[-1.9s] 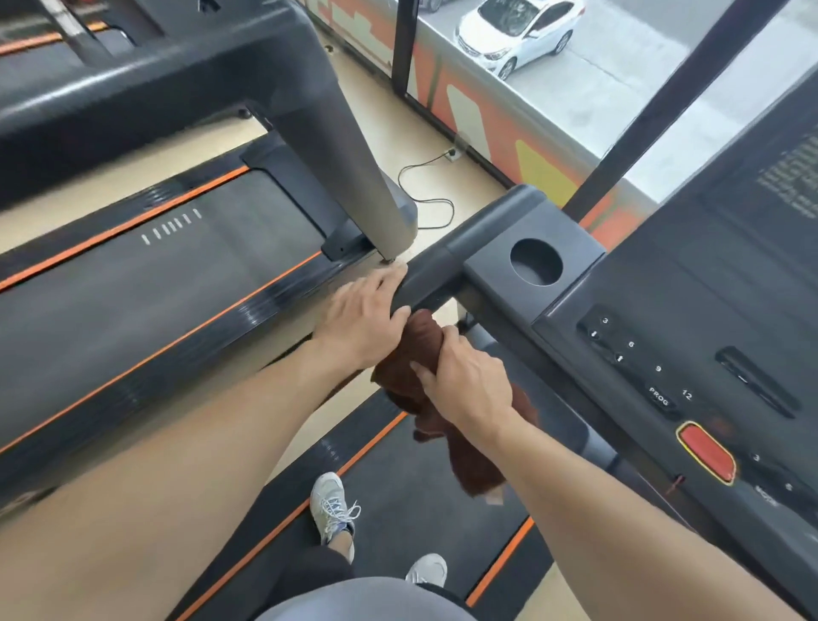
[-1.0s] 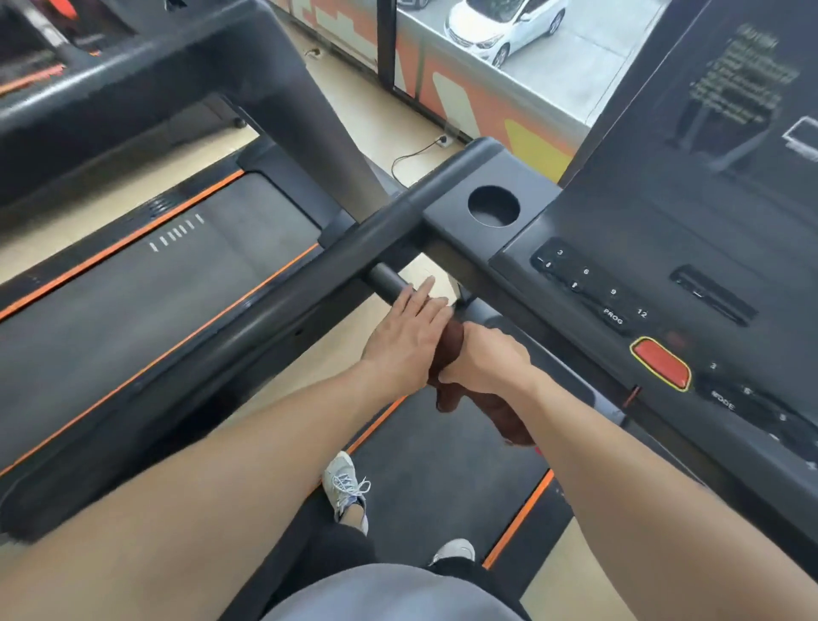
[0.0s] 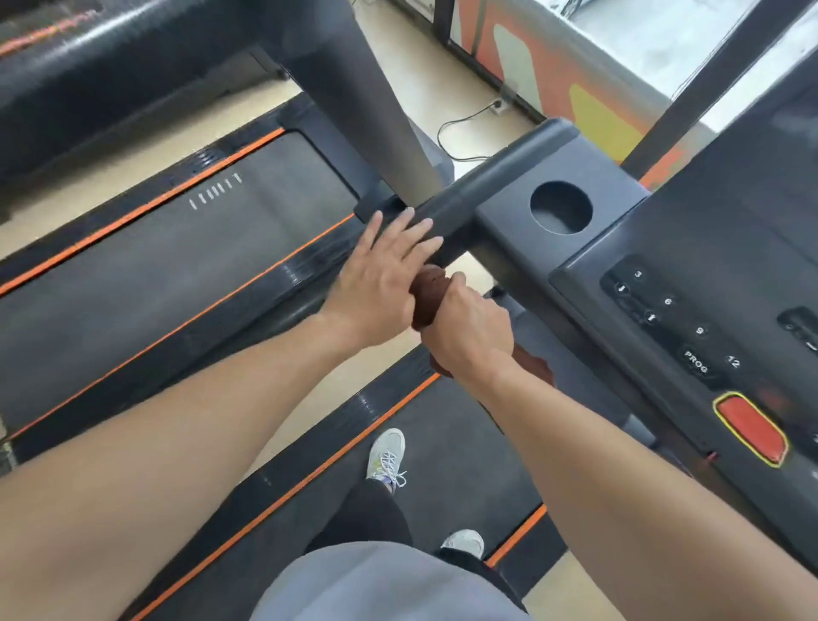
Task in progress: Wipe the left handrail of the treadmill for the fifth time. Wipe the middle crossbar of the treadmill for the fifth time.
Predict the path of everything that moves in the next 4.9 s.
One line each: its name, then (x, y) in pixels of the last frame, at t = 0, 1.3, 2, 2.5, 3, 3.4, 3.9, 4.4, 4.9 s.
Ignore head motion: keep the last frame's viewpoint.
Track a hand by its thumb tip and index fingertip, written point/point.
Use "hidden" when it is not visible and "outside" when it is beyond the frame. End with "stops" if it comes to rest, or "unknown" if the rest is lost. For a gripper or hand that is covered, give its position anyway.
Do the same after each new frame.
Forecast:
brown cleaning cloth: (460, 330) (437, 318) (552, 456) (463, 348) (529, 394) outside outside outside outside
left hand: (401, 283)/(428, 232) (402, 237)/(400, 209) (407, 253)/(419, 227) (417, 266)/(433, 261) (537, 366)/(499, 354) outside/(795, 565) (717, 519)/(693, 510) (728, 513)/(692, 503) (737, 540)/(710, 516)
right hand: (437, 317)/(452, 301) (405, 302)/(439, 279) (565, 478)/(567, 457) (443, 343)/(480, 306) (554, 440)/(562, 419) outside (647, 584)/(690, 580) outside outside

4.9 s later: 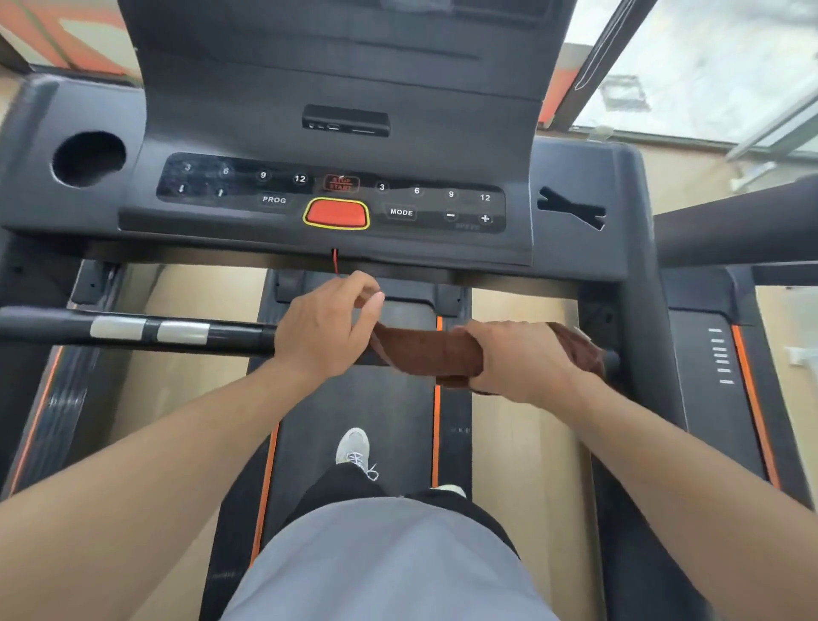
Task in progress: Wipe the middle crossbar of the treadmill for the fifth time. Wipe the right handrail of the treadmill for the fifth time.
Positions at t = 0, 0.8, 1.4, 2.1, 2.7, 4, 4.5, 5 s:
brown cleaning cloth: (460, 352) (511, 359) (627, 459) outside (661, 418) (571, 183) (596, 256) (568, 221)
left hand: (374, 295)/(372, 293) (524, 335)/(485, 352) (644, 388)/(647, 388) (647, 616)/(601, 543) (729, 415)/(715, 351) (641, 61)/(623, 52) (619, 115)/(605, 132) (622, 95)/(585, 131)
right hand: (456, 370)/(468, 345) (553, 354)/(587, 329) (659, 480)/(658, 449) outside/(732, 607) (645, 386)/(681, 349) (557, 135)/(554, 132) (576, 249)/(587, 212) (596, 143)/(598, 144)

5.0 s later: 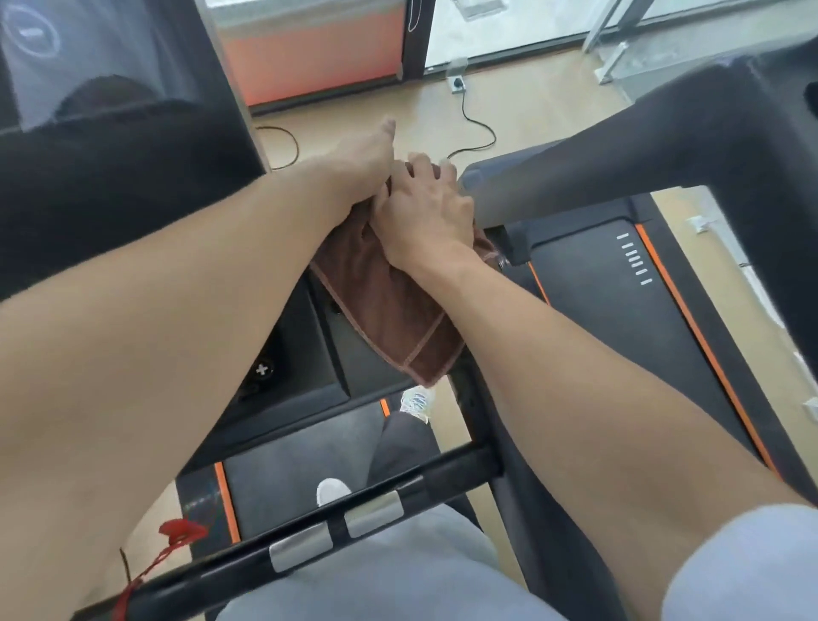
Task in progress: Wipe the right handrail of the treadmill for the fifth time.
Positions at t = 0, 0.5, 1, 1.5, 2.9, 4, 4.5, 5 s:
brown cleaning cloth: (396, 279) (414, 257) (484, 369) (511, 423) (548, 510) outside outside (541, 532)
left hand: (390, 113)/(377, 157) (382, 149)/(396, 133) (470, 328)/(509, 287) (493, 401)/(542, 354) (508, 500)/(496, 455) outside outside (519, 521)/(503, 471)
right hand: (384, 185)/(396, 173) (381, 157)/(400, 168) (474, 315)/(467, 310) (504, 408)/(500, 367) (510, 489)/(552, 401) outside outside (510, 485)/(499, 429)

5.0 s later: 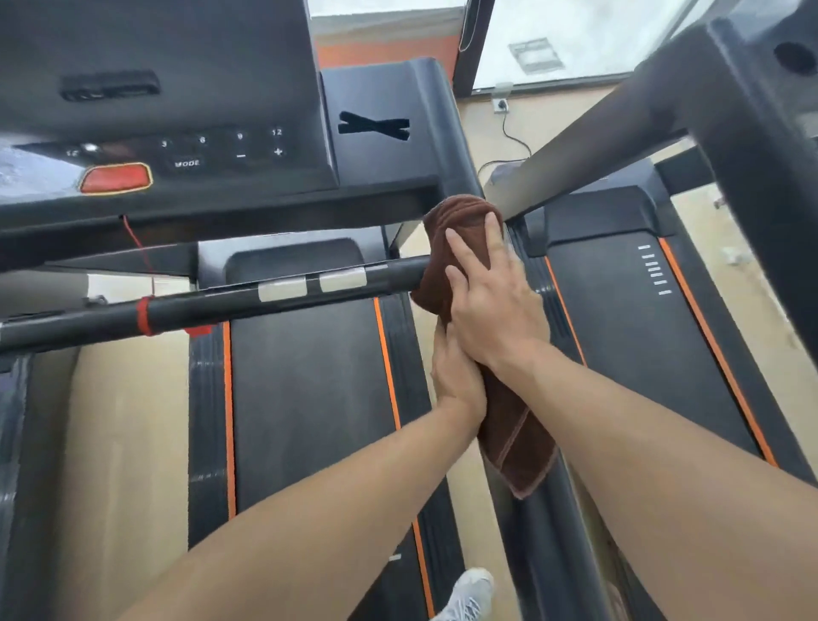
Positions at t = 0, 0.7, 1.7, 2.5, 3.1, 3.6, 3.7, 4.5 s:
brown cleaning cloth: (479, 333) (161, 308) (62, 327) (339, 281) (268, 292) (421, 253) (470, 259) (501, 438)
left hand: (461, 319)/(459, 301) (120, 314)/(103, 299) outside/(25, 328) (311, 299)/(331, 267) (241, 290)/(238, 267) (392, 253)/(408, 268) (417, 252)/(446, 253) (495, 499)/(479, 426)
right hand: (453, 268)/(451, 229) (161, 297)/(160, 285) (47, 328)/(93, 297) (356, 269)/(350, 263) (245, 266)/(279, 266) (430, 221)/(428, 187) (508, 215)/(513, 173) (493, 474)/(558, 401)

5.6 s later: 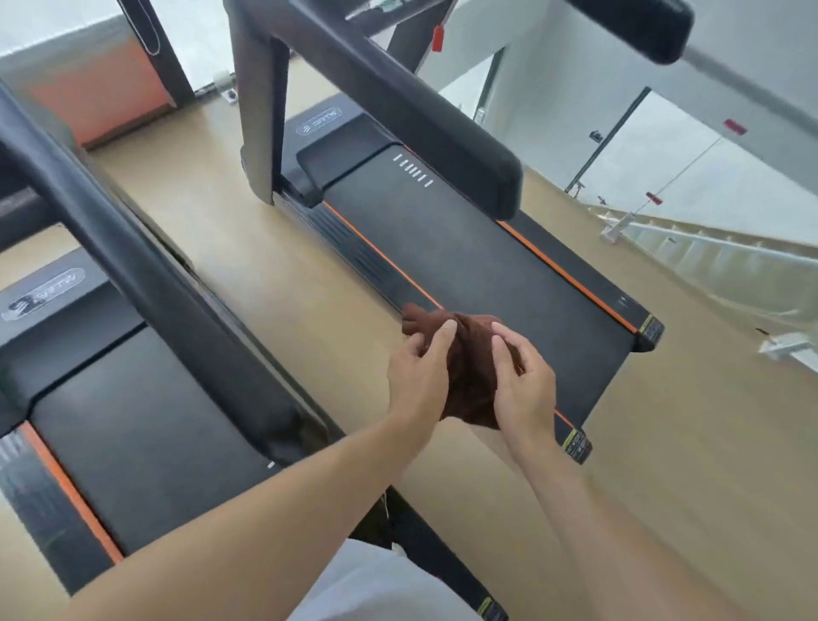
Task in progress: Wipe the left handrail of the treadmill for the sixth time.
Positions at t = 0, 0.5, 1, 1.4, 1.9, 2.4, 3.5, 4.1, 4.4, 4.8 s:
brown cleaning cloth: (467, 362) (536, 102) (453, 137) (383, 75) (302, 9) outside outside outside stops
left hand: (449, 324)/(454, 334) (482, 96)/(470, 75) (433, 128)/(438, 147) (369, 81)/(362, 89) (281, 7)/(298, 17) outside outside outside outside outside
right hand: (499, 338)/(489, 327) (564, 115)/(598, 77) (451, 115)/(449, 89) (385, 62)/(364, 54) outside outside outside outside outside outside

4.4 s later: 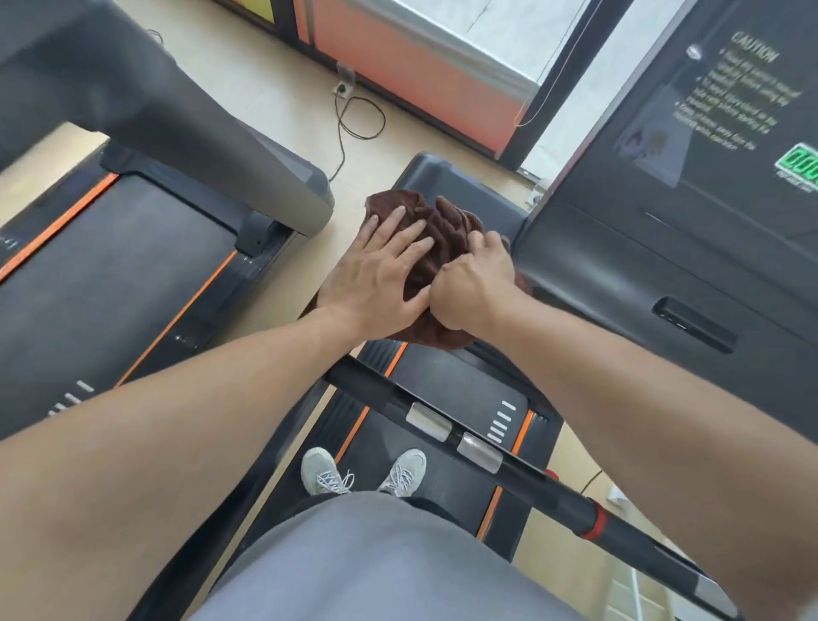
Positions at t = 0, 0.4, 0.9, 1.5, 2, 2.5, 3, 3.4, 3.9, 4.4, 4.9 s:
brown cleaning cloth: (432, 266) (425, 270) (433, 265) (421, 276) (435, 239) (445, 215) (394, 283) (288, 441) outside outside (297, 561)
left hand: (431, 282)/(426, 236) (408, 270)/(427, 233) (393, 261)/(409, 236) (361, 292)/(350, 241) (396, 216)/(381, 188) (424, 164)/(408, 145) (328, 300)/(312, 302) (199, 516)/(175, 494) outside outside (277, 576)/(288, 546)
right hand: (437, 288)/(449, 288) (454, 284)/(457, 289) (438, 294)/(446, 234) (388, 301)/(410, 262) (416, 216)/(434, 181) (442, 169)/(458, 149) (343, 285)/(340, 245) (204, 488)/(189, 447) outside outside (286, 569)/(285, 555)

